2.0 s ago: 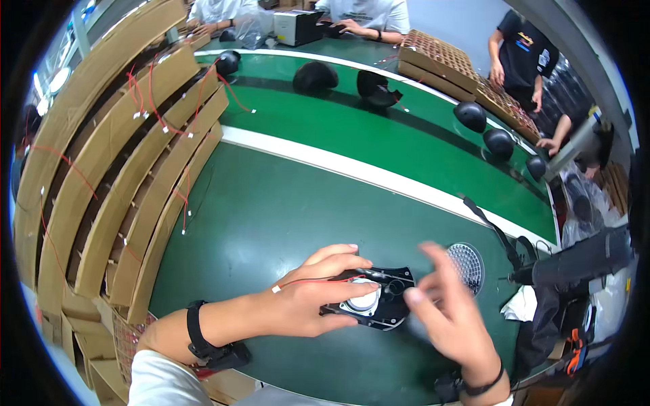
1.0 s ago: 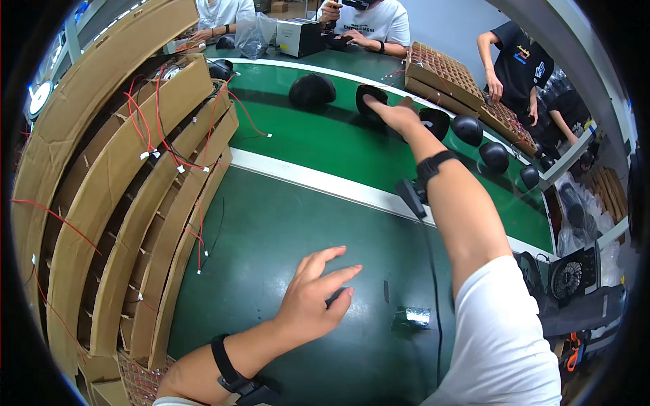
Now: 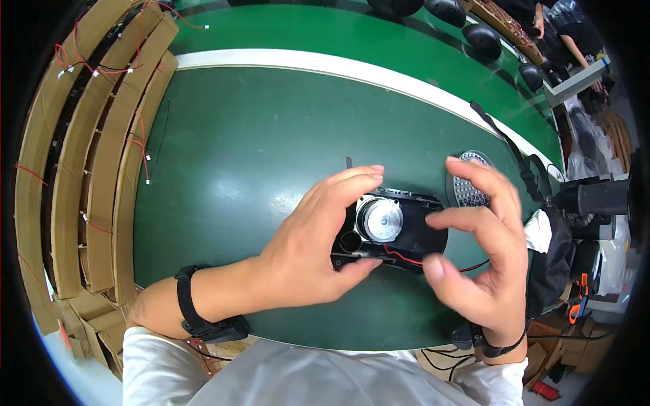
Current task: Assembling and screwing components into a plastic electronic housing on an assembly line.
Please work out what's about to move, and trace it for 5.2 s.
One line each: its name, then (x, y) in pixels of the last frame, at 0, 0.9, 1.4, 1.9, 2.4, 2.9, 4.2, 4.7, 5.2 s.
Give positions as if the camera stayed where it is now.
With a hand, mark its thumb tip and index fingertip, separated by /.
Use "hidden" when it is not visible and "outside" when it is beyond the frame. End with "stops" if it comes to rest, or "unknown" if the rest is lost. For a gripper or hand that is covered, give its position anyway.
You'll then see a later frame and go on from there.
black plastic speaker housing with red wire: (390, 229) (383, 194) (378, 206) (382, 221) (359, 231) (347, 233) (367, 208) (364, 202) (356, 202)
dark grey electric screwdriver: (597, 197) (597, 197) (581, 191) (563, 185) (555, 192) (551, 190) (486, 250) (483, 240) (488, 240)
left hand: (371, 257)/(380, 178) (382, 267)/(389, 203) (377, 265)/(386, 227) (358, 261)/(377, 221) (351, 262)/(359, 227) (344, 267)/(348, 231) (372, 245)/(378, 225) (374, 229)/(379, 226) (378, 229)/(379, 225)
right hand: (427, 267)/(438, 216) (404, 245)/(421, 225) (436, 265)/(458, 234) (594, 192)/(592, 164) (558, 173)/(564, 158) (558, 169)/(559, 159) (582, 253)/(573, 200) (570, 241)/(552, 208) (567, 240)/(546, 222)

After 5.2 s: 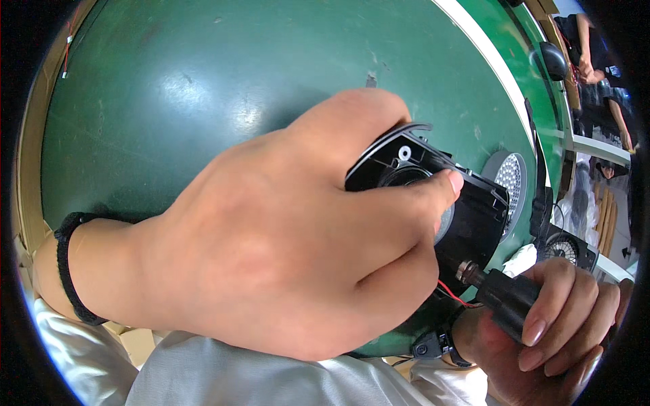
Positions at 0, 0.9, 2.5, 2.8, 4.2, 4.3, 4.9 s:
black plastic speaker housing with red wire: (429, 205) (434, 203) (337, 185) (394, 206) (432, 227) (446, 228) (430, 238)
dark grey electric screwdriver: (548, 323) (538, 314) (598, 248) (576, 318) (524, 335) (530, 346) hidden
left hand: (391, 228)/(400, 226) (415, 222)/(406, 226) (336, 295)/(357, 193) (333, 244)/(410, 223) (400, 220)/(432, 218) (406, 218)/(441, 213) (349, 255)/(395, 226)

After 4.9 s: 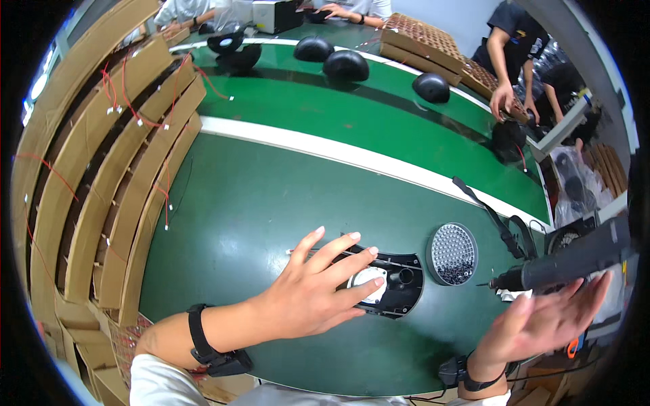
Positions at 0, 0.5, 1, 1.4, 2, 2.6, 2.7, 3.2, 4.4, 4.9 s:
black plastic speaker housing with red wire: (368, 283) (347, 267) (352, 95) (374, 72) (365, 74) (365, 74) (365, 74) (365, 74) hidden hidden
black plastic speaker housing with red wire: (507, 142) (507, 142) (507, 142) (507, 142) (488, 131) (467, 183) (412, 247) (365, 290) (382, 300) (381, 289)
left hand: (354, 315)/(369, 291) (338, 281)/(360, 262) (316, 236)/(319, 195) (310, 243)/(319, 213) (311, 244)/(321, 218) (309, 230)/(317, 200) (307, 228)/(309, 189) (350, 312)/(368, 275) (353, 329)/(372, 286) (349, 322)/(367, 293)
right hand: (521, 294)/(591, 279) (373, 303)/(400, 262) (368, 139)/(399, 124) (379, 94)/(398, 84) (482, 144)/(505, 145) (430, 161)/(452, 145) (400, 203)/(422, 168) (393, 327)/(409, 284) (374, 319)/(388, 286) unknown

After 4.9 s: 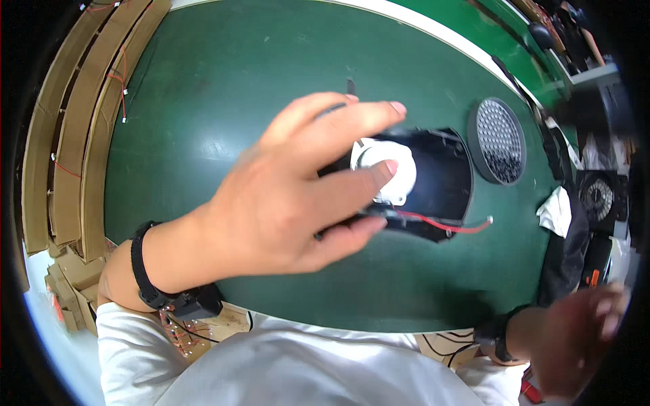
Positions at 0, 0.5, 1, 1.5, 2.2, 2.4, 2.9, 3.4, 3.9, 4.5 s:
black plastic speaker housing with red wire: (396, 183) (372, 180) (400, 211) (356, 173) outside outside outside outside outside outside
left hand: (356, 222)/(387, 173) (314, 175)/(340, 132) (285, 81)/(279, 54) (266, 87)/(247, 48) (352, 146)/(334, 82) (352, 151)/(341, 100) (349, 168)/(341, 118) (360, 172)/(349, 120) (364, 176)/(344, 123) (352, 183)/(340, 136)

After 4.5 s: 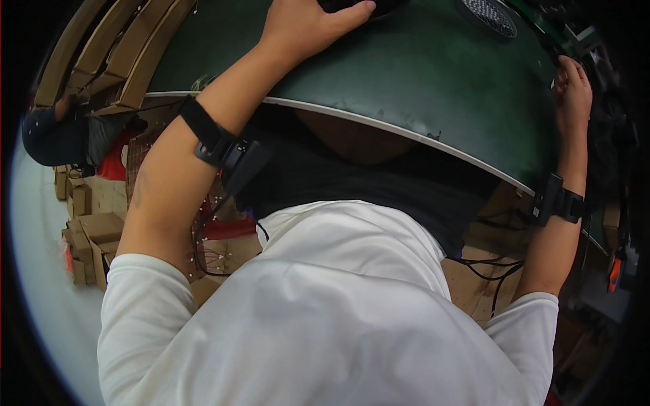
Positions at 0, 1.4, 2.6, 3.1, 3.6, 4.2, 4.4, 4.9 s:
black plastic speaker housing with red wire: (361, 6) (411, 15) (417, 7) outside (423, 8) (418, 6) (400, 4) (405, 12)
left hand: (367, 10)/outside (391, 21)/(404, 6) (404, 18)/(407, 2) (406, 7)/outside (416, 17)/(418, 7) (407, 34)/outside (405, 39)/outside (385, 35)/outside

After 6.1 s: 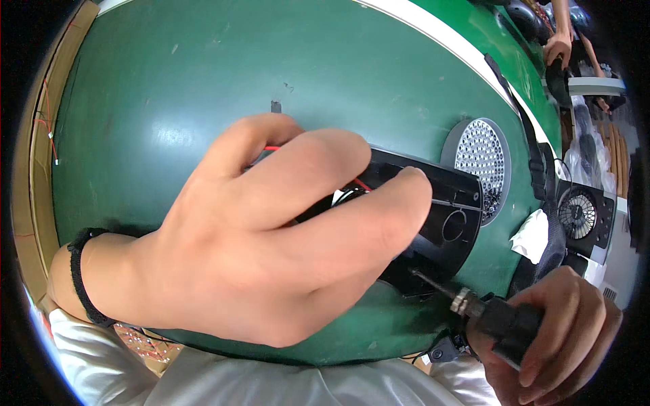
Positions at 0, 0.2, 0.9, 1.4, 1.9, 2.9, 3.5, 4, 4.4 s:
black plastic speaker housing with red wire: (386, 218) (388, 219) (385, 217) (389, 217) (387, 222) (389, 207) (400, 210) (386, 212) (361, 69)
dark grey electric screwdriver: (548, 343) (538, 338) (562, 348) (555, 378) (534, 388) (533, 334) (514, 338) hidden hidden
left hand: (353, 249)/(400, 211) (367, 232)/(402, 217) (365, 226)/(404, 210) (382, 266)/(436, 240) (373, 296)/(428, 259) (388, 223)/(399, 213) (385, 204)/(390, 195) (357, 259)/(393, 224) (320, 141)/(368, 43)

